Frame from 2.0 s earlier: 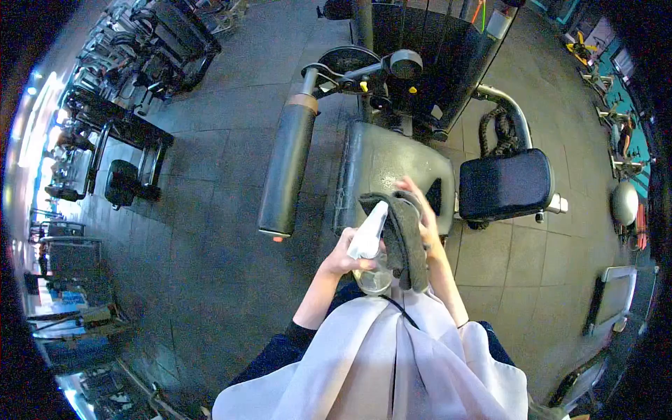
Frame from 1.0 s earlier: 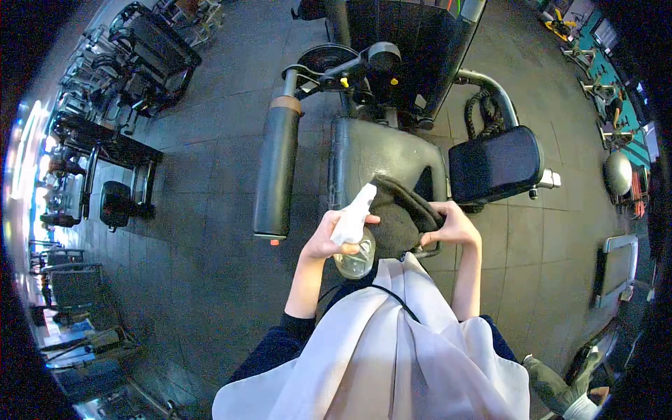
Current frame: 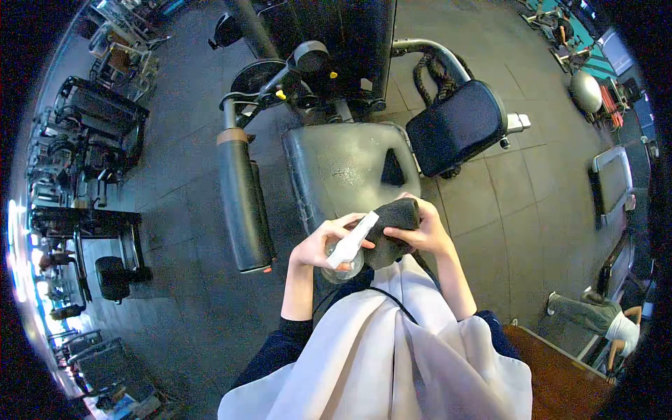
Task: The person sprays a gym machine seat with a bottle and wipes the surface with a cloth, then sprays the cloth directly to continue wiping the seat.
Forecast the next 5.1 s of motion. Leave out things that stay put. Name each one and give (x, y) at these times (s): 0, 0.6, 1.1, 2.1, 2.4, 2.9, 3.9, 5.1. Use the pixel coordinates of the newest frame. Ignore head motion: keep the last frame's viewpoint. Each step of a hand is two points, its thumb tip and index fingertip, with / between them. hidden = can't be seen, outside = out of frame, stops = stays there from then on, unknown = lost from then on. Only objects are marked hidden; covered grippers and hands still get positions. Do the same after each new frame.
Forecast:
clear spray bottle with white trigger: (346, 252) (343, 247) (324, 233) (385, 202) (356, 216) (351, 216) (356, 214) (350, 234)
dark gray cloth: (392, 231) (394, 240) (410, 204) (359, 163) (339, 181) (331, 171) (331, 179) (337, 186)
left hand: (349, 273)/(370, 245) (342, 269)/(361, 232) (323, 247)/(338, 205) (393, 206)/(383, 197) (366, 216)/(357, 206) (361, 217)/(352, 211) (362, 215)/(353, 203) (354, 239)/(350, 227)
right hand: (385, 229)/(390, 211) (400, 255)/(387, 221) (428, 187)/(413, 183) (372, 160)/(373, 145) (351, 187)/(338, 171) (342, 179)/(324, 165) (331, 182)/(314, 178) (341, 193)/(330, 177)

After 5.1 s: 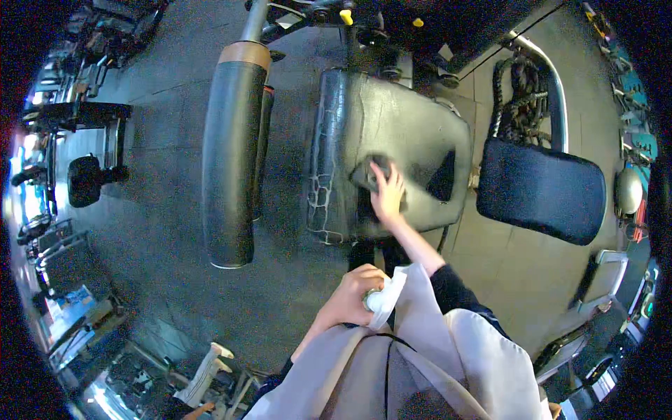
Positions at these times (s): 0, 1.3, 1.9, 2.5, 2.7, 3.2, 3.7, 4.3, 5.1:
clear spray bottle with white trigger: (380, 299) (217, 235) (214, 237) (237, 238) (292, 237) (401, 272) (324, 228) (308, 190) (290, 202)
dark gray cloth: (376, 181) (359, 119) (355, 196) (361, 139) (359, 171) (371, 200) (360, 152) stops
left hand: (382, 309)/(384, 291) (219, 262)/(223, 246) (216, 252)/(217, 239) (241, 258)/(241, 242) (299, 256)/(300, 242) (406, 290)/(411, 276) (326, 251)/(332, 234) (328, 209)/(326, 186) (302, 219)/(301, 205)
right hand: (377, 190)/(373, 165) (349, 124)/(361, 103) (342, 205)/(355, 184) (338, 146)/(358, 123) (349, 190)/(358, 158) (369, 222)/(369, 193) (342, 185)/(356, 142) (341, 188)/(352, 151) (340, 178)/(356, 150)

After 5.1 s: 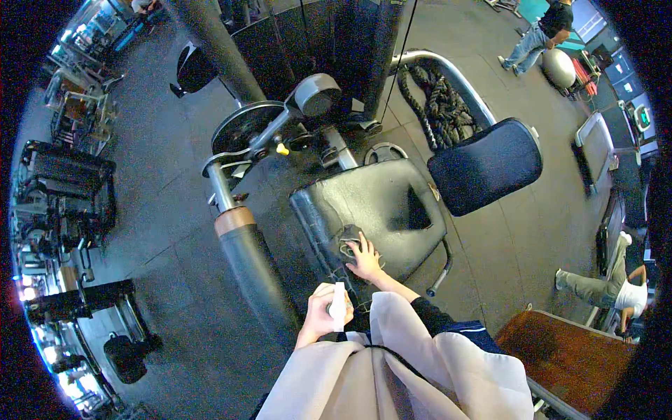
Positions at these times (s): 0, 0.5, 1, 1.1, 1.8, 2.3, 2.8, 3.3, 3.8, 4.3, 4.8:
clear spray bottle with white trigger: (339, 307) (339, 308) (341, 311) (341, 312) (337, 318) (337, 318) (349, 327) (356, 335) (353, 341) stops
dark gray cloth: (353, 244) (353, 243) (352, 244) (353, 244) (352, 245) (352, 245) (347, 237) (325, 218) (324, 254) (313, 240) (318, 258)
left hand: (351, 311)/(346, 305) (350, 310)/(346, 304) (351, 314)/(347, 308) (352, 313)/(348, 307) (349, 319)/(343, 313) (348, 320)/(343, 314) (360, 329)/(356, 319) (362, 335)/(361, 325) (360, 345)/(360, 329) (355, 344)/(351, 331) (360, 337)/(352, 333)
right hand: (349, 267)/(348, 243) (349, 265)/(347, 242) (350, 266)/(348, 243) (350, 266)/(348, 243) (346, 266)/(348, 242) (344, 265)/(348, 242) (344, 253)/(340, 236) (323, 233)/(317, 220) (326, 268)/(314, 259) (306, 253)/(304, 246) (318, 268)/(313, 264)

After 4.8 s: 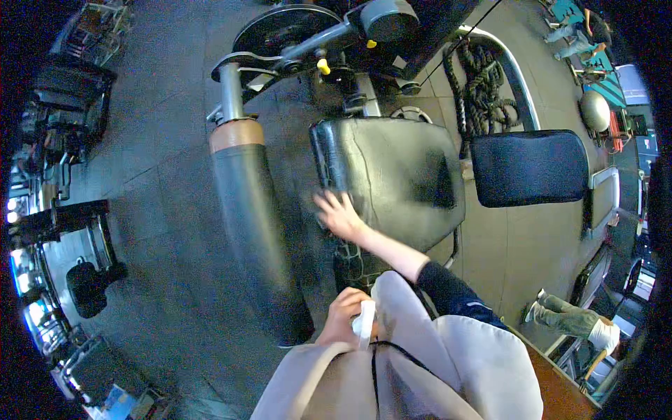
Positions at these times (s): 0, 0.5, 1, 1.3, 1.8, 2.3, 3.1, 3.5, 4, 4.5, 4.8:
clear spray bottle with white trigger: (363, 323) (386, 327) (391, 325) (390, 323) (385, 326) (388, 330) (394, 325) (398, 325) (405, 319) stops
dark gray cloth: (330, 209) (332, 207) (334, 197) (321, 147) (346, 270) (325, 161) (334, 212) (326, 165) (350, 252) (329, 151) (338, 224)
left hand: (377, 324)/(369, 317) (397, 324)/(395, 314) (401, 323)/(401, 311) (398, 323)/(401, 307) (389, 329)/(395, 312) (391, 335)/(399, 316) (398, 329)/(404, 309) (401, 333)/(409, 309) (407, 328)/(416, 304) (404, 331)/(413, 307) (413, 324)/(411, 309)
right hand: (327, 220)/(322, 214) (324, 223)/(321, 215) (338, 210)/(333, 208) (310, 154)/(308, 150) (348, 286)/(345, 282) (317, 172)/(313, 166) (336, 222)/(329, 219) (315, 178)/(314, 171) (351, 270)/(342, 269) (319, 158)/(316, 156) (336, 242)/(333, 237)

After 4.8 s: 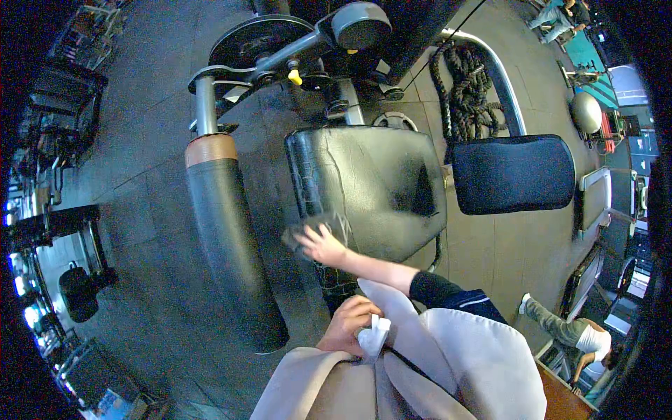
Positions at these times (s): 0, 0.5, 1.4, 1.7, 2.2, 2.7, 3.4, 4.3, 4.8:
clear spray bottle with white trigger: (373, 337) (374, 336) (376, 344) (373, 350) (371, 351) (377, 347) stops
dark gray cloth: (312, 235) (310, 195) (328, 261) (308, 170) (323, 253) (312, 203) (327, 256) (311, 193) (331, 260)
left hand: (377, 339)/(376, 324) (376, 344)/(383, 322) (375, 349)/(390, 330) (375, 351)/(385, 336) (375, 350)/(383, 335) (381, 350)/(391, 333) stops
right hand: (310, 253)/(308, 248) (306, 205)/(299, 204) (331, 278)/(325, 275) (308, 181)/(302, 179) (328, 270)/(322, 263) (313, 217)/(306, 211) (330, 272)/(323, 267) (309, 204)/(301, 198) (335, 274)/(326, 271)

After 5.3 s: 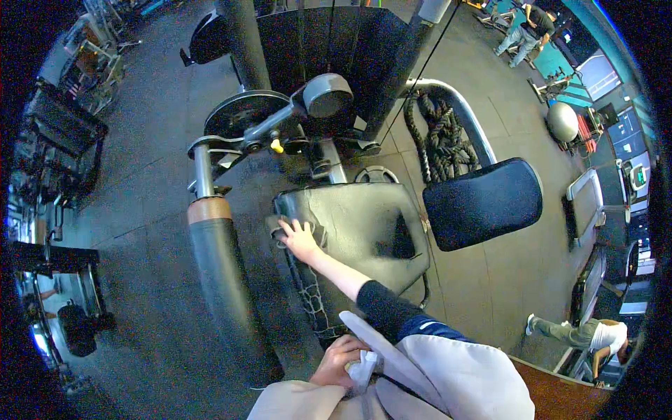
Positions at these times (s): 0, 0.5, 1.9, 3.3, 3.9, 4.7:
dark gray cloth: (291, 231) (326, 315) (300, 273) (286, 216) (324, 327) (286, 241)
left hand: (363, 376)/(371, 357) (364, 365)/(362, 351) (362, 366)/(367, 349) (354, 387)/(356, 366) (357, 382)/(360, 366) (349, 385)/(355, 364)
right hand: (287, 242)/(282, 240) (332, 329)/(321, 327) (304, 284)/(296, 279) (275, 225)/(273, 222) (320, 347)/(316, 343) (284, 251)/(279, 247)

